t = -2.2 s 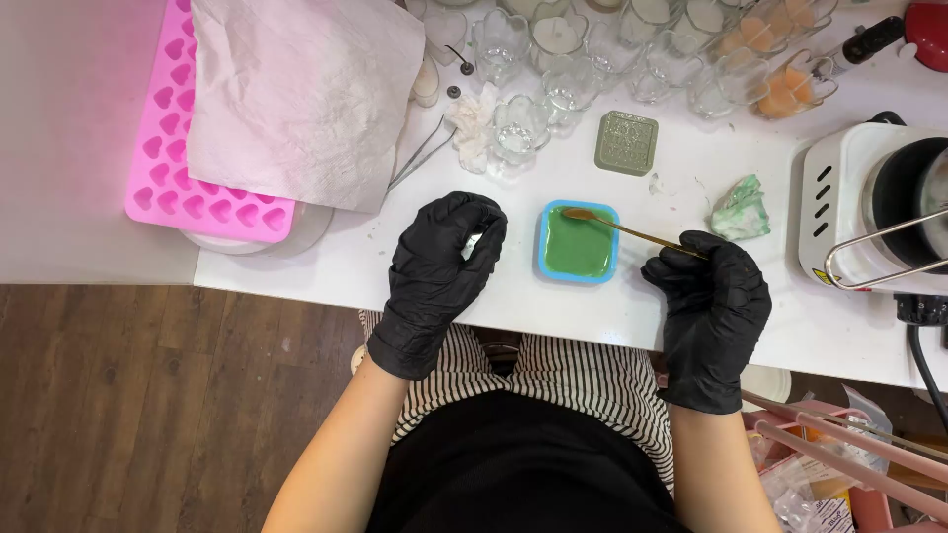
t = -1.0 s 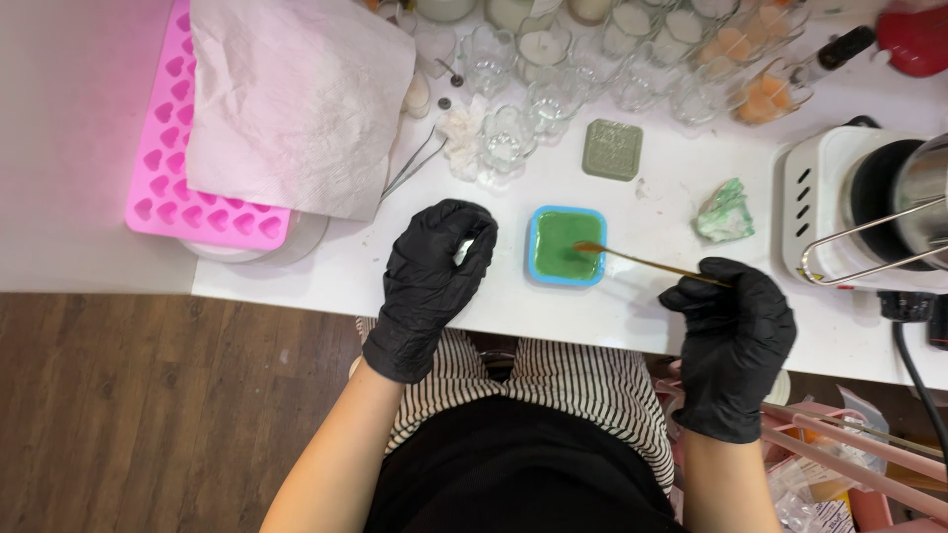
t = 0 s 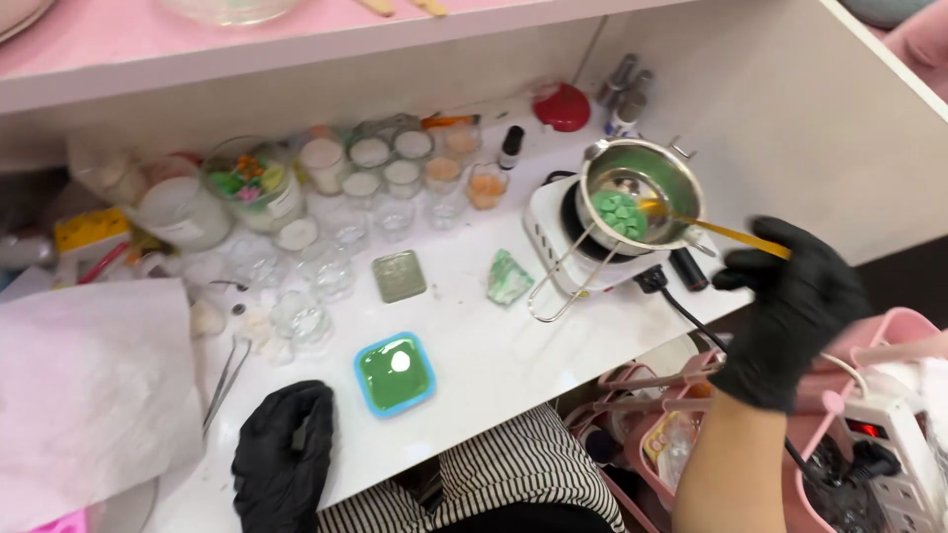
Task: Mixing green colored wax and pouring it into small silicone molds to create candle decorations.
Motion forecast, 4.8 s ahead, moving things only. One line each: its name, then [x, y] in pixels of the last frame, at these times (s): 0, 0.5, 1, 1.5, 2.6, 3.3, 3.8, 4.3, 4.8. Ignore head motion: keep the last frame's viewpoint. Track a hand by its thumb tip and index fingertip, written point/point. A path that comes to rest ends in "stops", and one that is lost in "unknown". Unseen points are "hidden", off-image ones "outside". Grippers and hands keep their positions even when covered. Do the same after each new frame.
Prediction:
long gold spoon: [714, 228] [639, 256] [639, 256] [639, 256] [639, 256] [639, 256] [639, 256] [639, 256] hidden
blue square mold of green wax: [394, 373] [394, 373] [387, 366] [391, 376] [370, 381] [220, 496] outside hidden hidden
left hand: [322, 409]/[317, 388] [313, 403]/[305, 385] [393, 425]/[327, 328] [395, 434]/[350, 316] [371, 436]/[319, 318] outside/[74, 374] unknown
right hand: [809, 241]/[772, 230] [568, 381]/[574, 346] [431, 403]/[407, 292] [421, 411]/[379, 303] [409, 413]/[359, 300] outside/[181, 323] outside unknown

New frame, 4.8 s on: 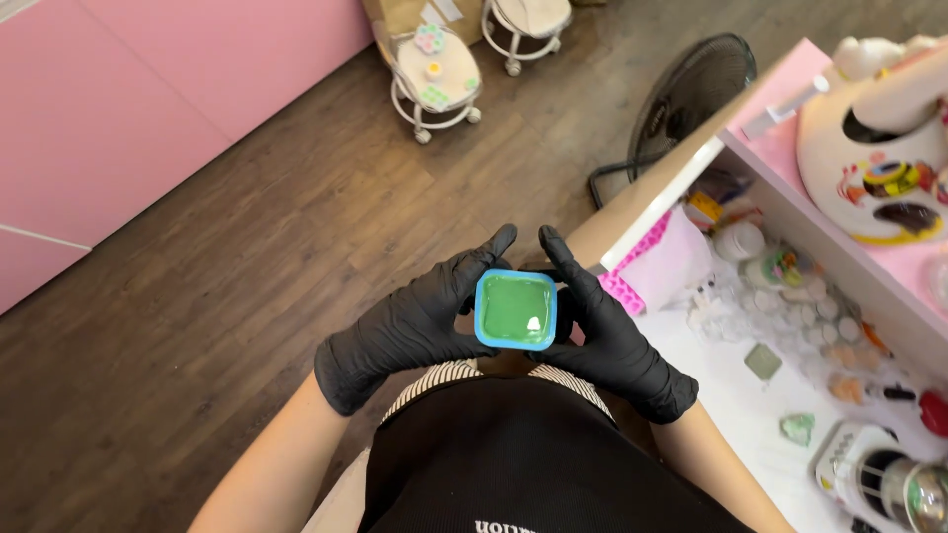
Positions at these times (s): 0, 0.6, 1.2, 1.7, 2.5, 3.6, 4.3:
blue square mold of green wax: [515, 309] [448, 300] [328, 291] [287, 265] [243, 190] [257, 41] outside
left hand: [504, 350]/[510, 228] [447, 344]/[412, 224] [335, 335]/[270, 222] [285, 307]/[228, 188] [234, 236]/[191, 91] [221, 66]/outside outside
right hand: [527, 351]/[551, 233] [478, 335]/[462, 219] [374, 322]/[319, 202] [338, 296]/[286, 172] [298, 237]/[256, 90] [280, 107]/outside outside

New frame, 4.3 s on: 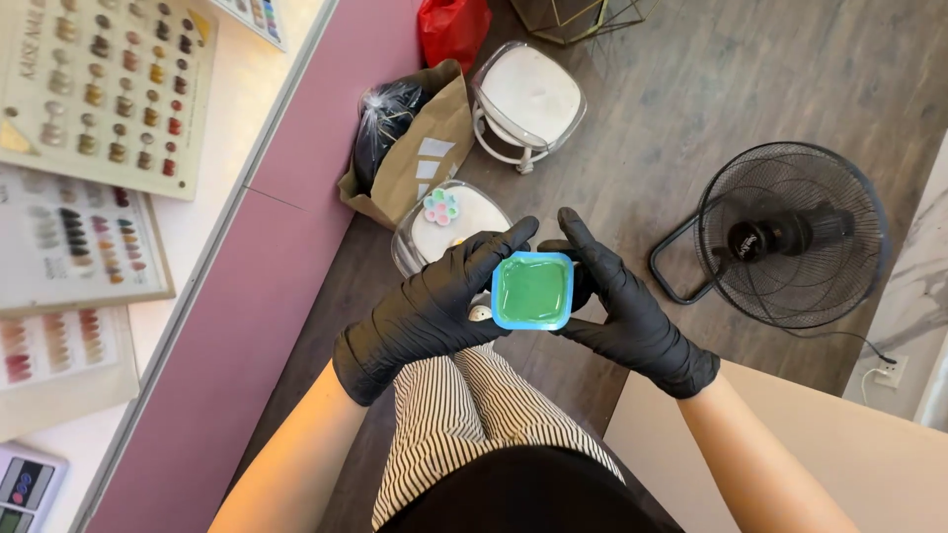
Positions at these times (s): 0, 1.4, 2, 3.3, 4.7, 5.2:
blue square mold of green wax: [532, 290] [482, 125] [483, 151] stops
translucent six-cavity silicone mold: [518, 329] [518, 329] [518, 329] [518, 329] [518, 329] [453, 244]
left hand: [517, 334]/[530, 219] [464, 171]/[498, 119] [464, 181]/[498, 146] [470, 174]/[501, 149] [424, 205]/[426, 199] [426, 249]/[427, 239]
right hand: [547, 331]/[568, 218] [485, 195]/[525, 136] [481, 202]/[519, 158] [480, 194]/[517, 157] [496, 260]/[500, 255] [467, 273]/[488, 267]

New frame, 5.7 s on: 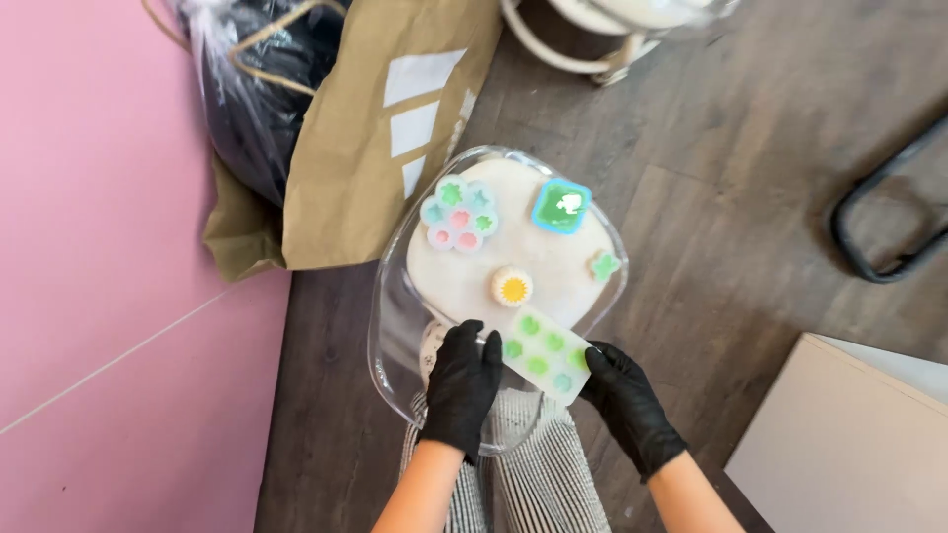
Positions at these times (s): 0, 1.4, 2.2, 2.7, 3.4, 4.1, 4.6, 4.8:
translucent six-cavity silicone mold: [547, 355] hidden hidden hidden outside outside outside outside
small green wax flower: [579, 358] outside outside outside outside outside hidden hidden
small green wax flower: [555, 342] outside hidden hidden outside outside outside outside
small green wax flower: [530, 326] hidden hidden hidden outside outside outside outside
small green wax flower: [512, 349] hidden hidden hidden outside outside outside outside
small green wax flower: [538, 366] hidden hidden hidden outside outside outside outside
left hand: [498, 341]/[482, 325] outside unknown
right hand: [590, 353]/[576, 353] outside outside outside outside outside outside outside

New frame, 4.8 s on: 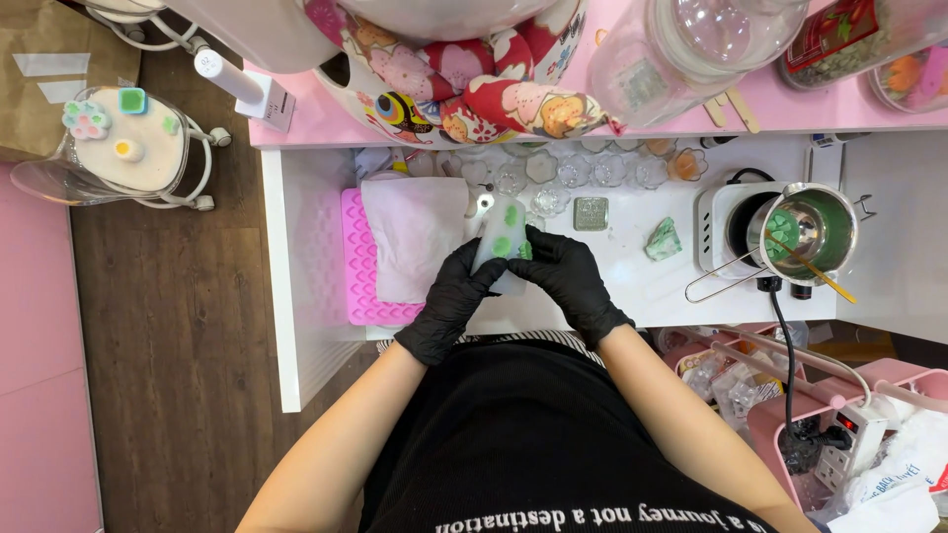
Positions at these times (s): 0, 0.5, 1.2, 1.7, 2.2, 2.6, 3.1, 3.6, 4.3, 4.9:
translucent six-cavity silicone mold: [502, 243] [487, 246] [498, 265] [486, 265] [485, 255] [493, 254] [492, 256] [486, 262] [502, 273] [500, 269]
small green wax flower: [526, 250] [528, 231] hidden hidden hidden hidden hidden hidden hidden hidden
small green wax flower: [516, 223] [506, 225] [524, 248] [526, 243] hidden hidden hidden hidden hidden hidden
small green wax flower: [512, 216] [484, 216] [503, 237] [489, 238] [487, 226] [500, 224] [492, 226] [485, 236] [518, 239] [533, 231]
small green wax flower: [501, 246] [477, 242] [488, 265] [478, 262] [479, 253] [491, 251] [485, 248] [473, 259] [497, 264] [483, 261]
small blue-green wax flower: hidden hidden hidden hidden hidden hidden hidden [462, 281] [481, 285] [471, 281]
left hand: [501, 262]/[500, 245] [480, 258]/[477, 240] [486, 280]/[491, 251] [478, 276]/[472, 248] [481, 269]/[470, 239] [489, 267]/[476, 235] [486, 264]/[465, 234] [470, 254]/[467, 244] [484, 253]/[496, 248] [473, 253]/[483, 248]
right hand: [515, 268]/[524, 231] [530, 241]/[527, 229] [535, 250]/[524, 229] [534, 244]/[524, 231] [516, 253]/[510, 238] [518, 253]/[513, 242] [531, 236]/[527, 228] [533, 229]/[530, 222] [509, 261]/[516, 227] [545, 226]/[541, 224]

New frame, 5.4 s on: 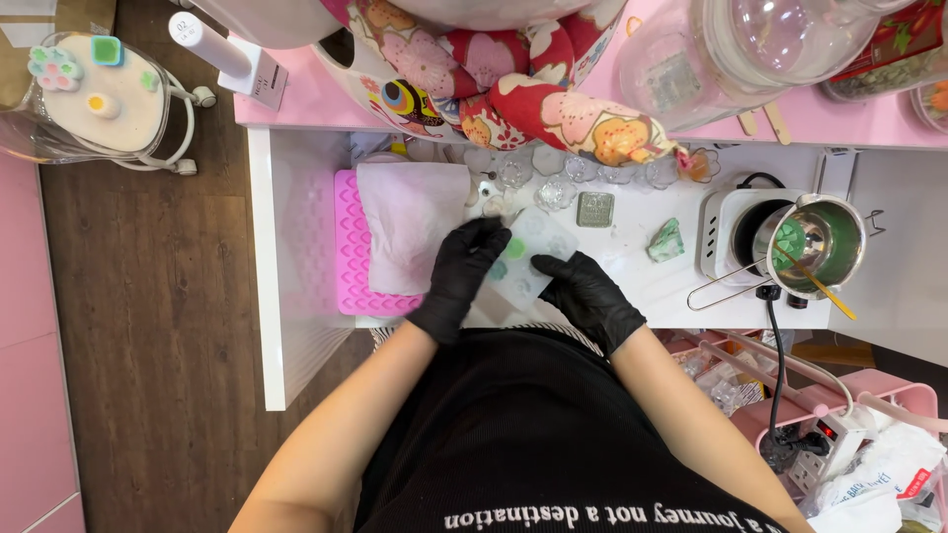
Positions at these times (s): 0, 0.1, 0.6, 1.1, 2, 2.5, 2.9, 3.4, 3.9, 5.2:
translucent six-cavity silicone mold: [529, 258] [544, 251] [561, 247] [559, 254] [585, 250] [588, 263] [593, 279] [549, 290] [552, 308] [555, 266]
small green wax flower: [514, 247] [531, 236] [538, 231] hidden hidden hidden hidden hidden hidden hidden
small blue-green wax flower: [498, 269] [513, 257] hidden hidden [551, 253] [551, 256] [554, 269] [526, 279] [502, 288] hidden
left hand: [507, 239]/[504, 222] [511, 239]/[497, 204] [530, 239]/[532, 218] [537, 242]/[539, 233] [529, 230]/[533, 222] [543, 258]/[543, 239] [568, 289]/[559, 273] [506, 280]/[508, 282] [496, 275]/[497, 275] [531, 274]/[531, 250]
right hand: [536, 264]/[526, 254] [551, 258]/[546, 248] [560, 260]/[558, 241] [563, 261]/[559, 254] [602, 259]/[596, 249] [585, 266]/[582, 252] [586, 285]/[582, 269] [549, 303]/[538, 288] [551, 309]/[539, 308] [590, 308]/[598, 286]

